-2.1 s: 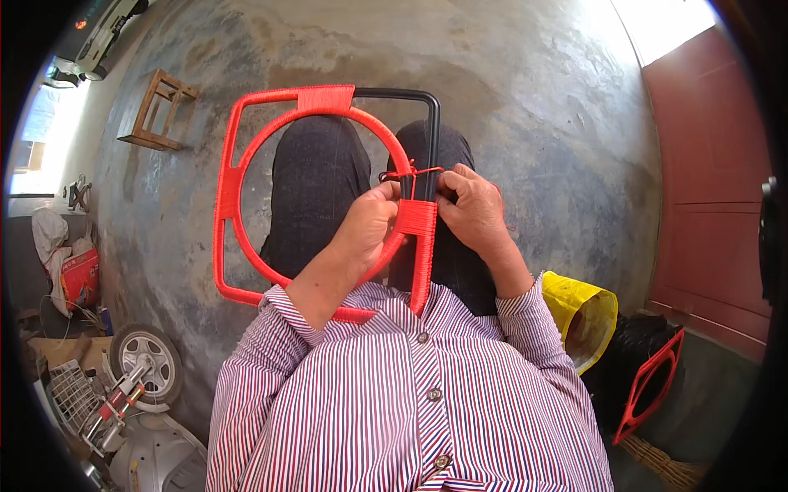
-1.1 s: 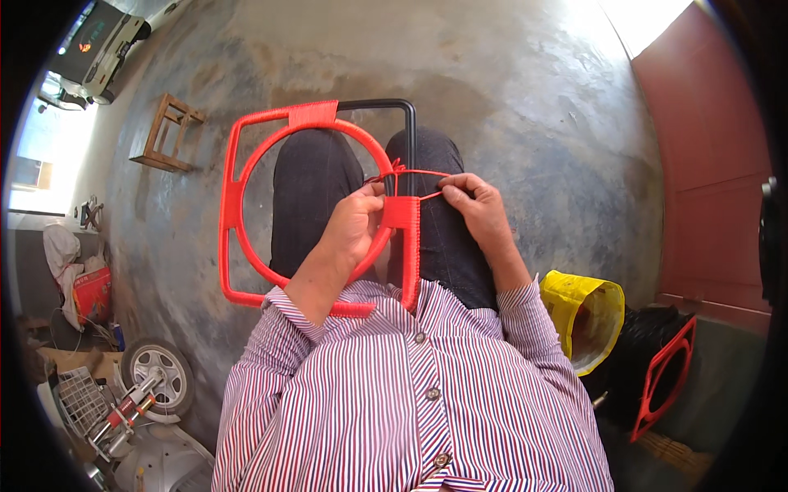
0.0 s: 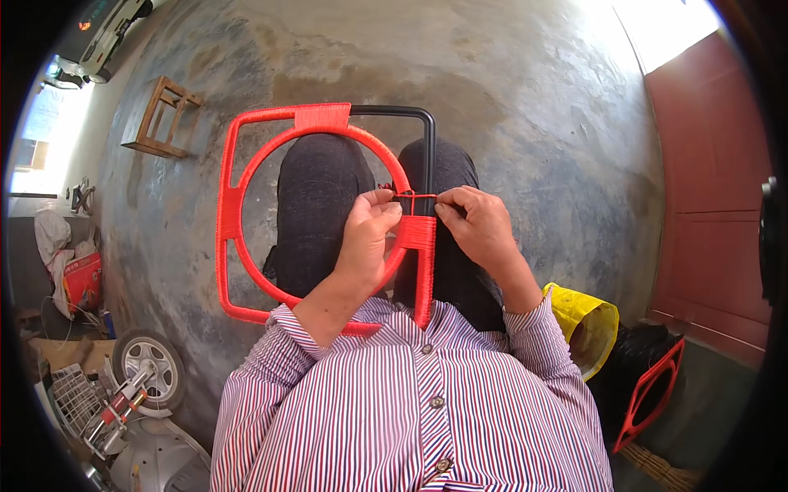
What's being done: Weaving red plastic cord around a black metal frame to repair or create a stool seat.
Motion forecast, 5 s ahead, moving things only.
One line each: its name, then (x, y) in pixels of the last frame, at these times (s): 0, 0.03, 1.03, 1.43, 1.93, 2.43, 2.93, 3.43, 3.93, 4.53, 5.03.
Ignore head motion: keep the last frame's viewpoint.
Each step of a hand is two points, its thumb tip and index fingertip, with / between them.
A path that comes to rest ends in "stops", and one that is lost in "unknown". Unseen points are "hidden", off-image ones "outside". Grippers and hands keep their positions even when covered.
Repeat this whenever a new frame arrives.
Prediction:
bundle of red plastic cord: (404, 194) (421, 195) (435, 199) (431, 196) (431, 195) (463, 208) (472, 204) (484, 201) (616, 228) (452, 219) (396, 209)
left hand: (395, 205)/(394, 192) (395, 204)/(394, 191) (408, 208)/(418, 202) (413, 218)/(429, 207) (414, 221)/(429, 208) (418, 220)/(428, 204) (419, 220)/(425, 213) (417, 218)/(421, 214) (405, 221)/(419, 222) (417, 234)/(425, 224) (386, 217)/(386, 217)
right hand: (442, 208)/(443, 203) (442, 208)/(443, 203) (456, 202)/(469, 212) (443, 212)/(445, 195) (439, 215)/(440, 202) (478, 211)/(477, 208) (473, 199)/(476, 205) (476, 212)/(476, 200) (643, 199)/(637, 188) (418, 249)/(421, 200) (455, 210)/(456, 185)

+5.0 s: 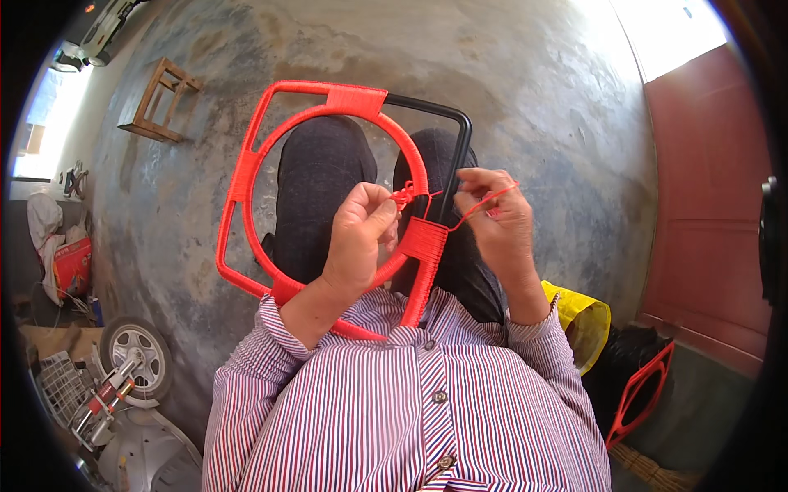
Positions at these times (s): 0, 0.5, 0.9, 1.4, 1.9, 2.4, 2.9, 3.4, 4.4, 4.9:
bundle of red plastic cord: (405, 196) (560, 220) (503, 210) (489, 222) (502, 191) (415, 180) (472, 211) (479, 219) (595, 225) (555, 216)
left hand: (394, 203)/(394, 203) (388, 196)/(398, 188) (411, 210)/(433, 198) (406, 211)/(428, 208) (409, 214)/(431, 209) (405, 208)/(408, 195) (412, 215)/(426, 198) (419, 216)/(426, 202) (401, 203)/(418, 209) (406, 201)/(422, 203)
right hand: (463, 200)/(466, 176) (557, 217)/(549, 209) (502, 202)/(495, 194) (478, 227)/(485, 243) (501, 201)/(499, 189) (462, 195)/(471, 176) (481, 219)/(483, 222) (474, 220)/(470, 212) (623, 190)/(615, 183) (577, 194)/(572, 177)

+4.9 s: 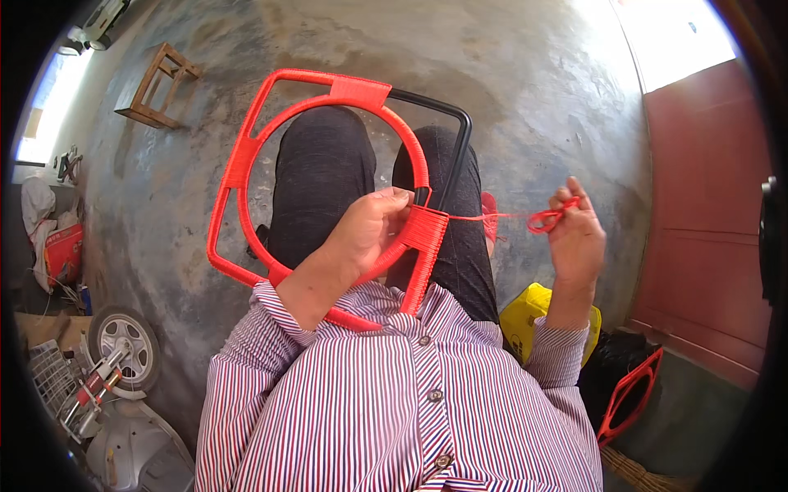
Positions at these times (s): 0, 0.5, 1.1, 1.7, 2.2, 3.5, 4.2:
bundle of red plastic cord: (552, 216) (591, 238) (443, 197) (383, 186) (419, 183) (502, 218) (500, 235)
left hand: (405, 195)/(421, 198) (407, 198)/(422, 201) (418, 217)/(424, 208) (397, 189)/(401, 184) (415, 200)/(422, 199) (408, 198)/(428, 187) (391, 193)/(414, 181)
right hand: (575, 196)/(570, 179) (599, 228)/(611, 214) (433, 227)/(437, 187) (463, 196)/(469, 161) (423, 205)/(418, 184) (512, 191)/(502, 203) (508, 212)/(501, 207)

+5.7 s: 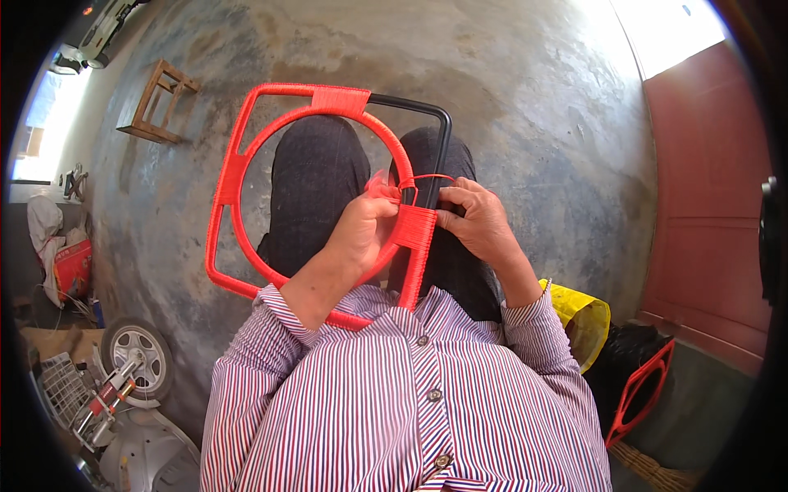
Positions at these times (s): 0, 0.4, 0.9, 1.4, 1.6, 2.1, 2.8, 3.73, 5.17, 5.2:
bundle of red plastic cord: (384, 188) (463, 212) (475, 209) (521, 199) (546, 227) (584, 250) (472, 191) (468, 194) (565, 213) (559, 213)
left hand: (399, 205)/(407, 187) (401, 209)/(414, 190) (408, 208)/(409, 200) (406, 203)/(408, 199) (399, 194)/(409, 195) (395, 197)/(409, 200) (416, 218)/(423, 205) (424, 218)/(432, 204) (404, 190)/(418, 180) (405, 191)/(421, 182)
right hand: (437, 216)/(440, 201) (482, 212)/(481, 212) (459, 213)/(462, 208) (515, 195)/(506, 185) (558, 191)/(550, 185) (594, 232)/(589, 233) (443, 233)/(450, 222) (429, 241)/(422, 208) (567, 178)/(562, 183) (566, 180)/(563, 185)

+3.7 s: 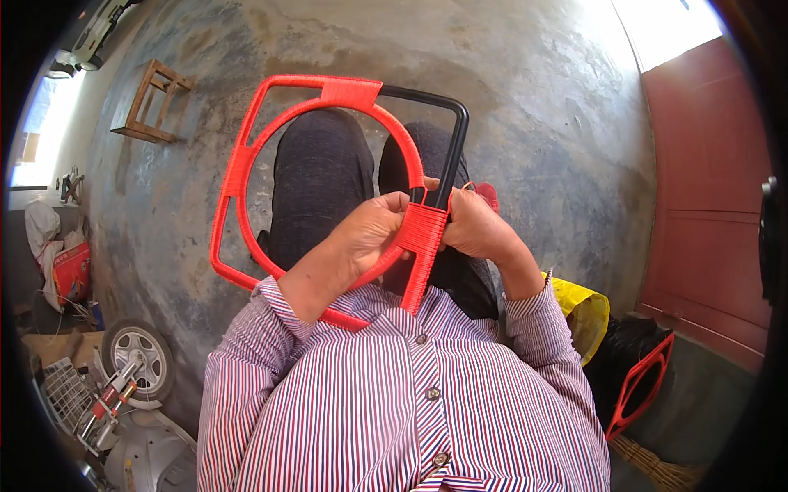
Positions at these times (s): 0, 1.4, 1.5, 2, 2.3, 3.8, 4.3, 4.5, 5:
bundle of red plastic cord: (465, 188) (564, 207) (559, 207) (491, 201) (487, 216) (407, 184) (461, 205) (488, 181) (497, 196)
left hand: (421, 213)/(429, 199) (401, 186)/(414, 175) (402, 186)/(417, 176) (397, 195)/(421, 189) (392, 196)/(417, 190) (412, 212)/(417, 202) (409, 203)/(422, 186) (409, 201)/(418, 185) (414, 199)/(408, 196)
right hand: (426, 236)/(419, 203) (566, 172)/(561, 177) (566, 173)/(562, 178) (477, 201)/(482, 204) (472, 218)/(490, 224) (422, 210)/(416, 190) (479, 211)/(474, 213) (517, 190)/(510, 193) (506, 169)/(506, 189)

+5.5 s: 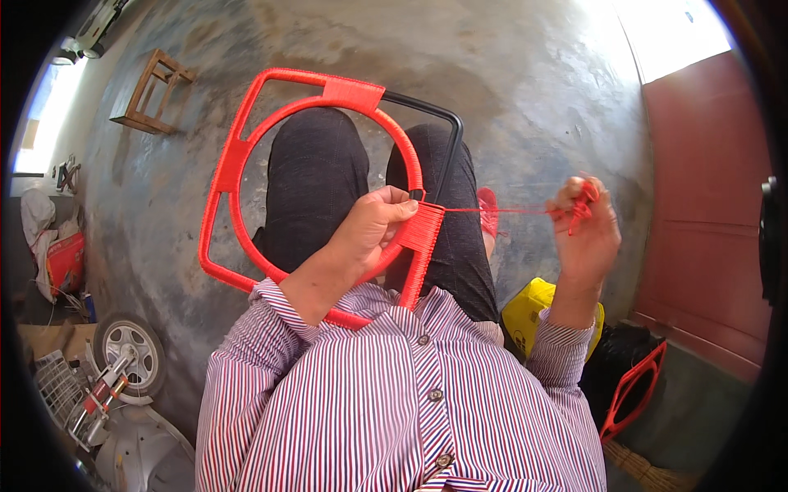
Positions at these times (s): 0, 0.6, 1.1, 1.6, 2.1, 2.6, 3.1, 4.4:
bundle of red plastic cord: (580, 204) (535, 231) (469, 193) (408, 195) (510, 199) (526, 190) (522, 195) (417, 186)
left hand: (417, 200)/(414, 198) (408, 200)/(416, 194) (417, 209)/(424, 205) (402, 194)/(405, 203) (399, 179)/(419, 176) (408, 201)/(429, 191) (406, 199)/(425, 187) (414, 199)/(421, 200)
right hand: (602, 193)/(593, 188) (540, 221)/(539, 210) (447, 213)/(455, 178) (420, 207)/(419, 183) (525, 176)/(511, 174) (530, 195)/(525, 202) (527, 180)/(513, 179) (432, 212)/(428, 196)

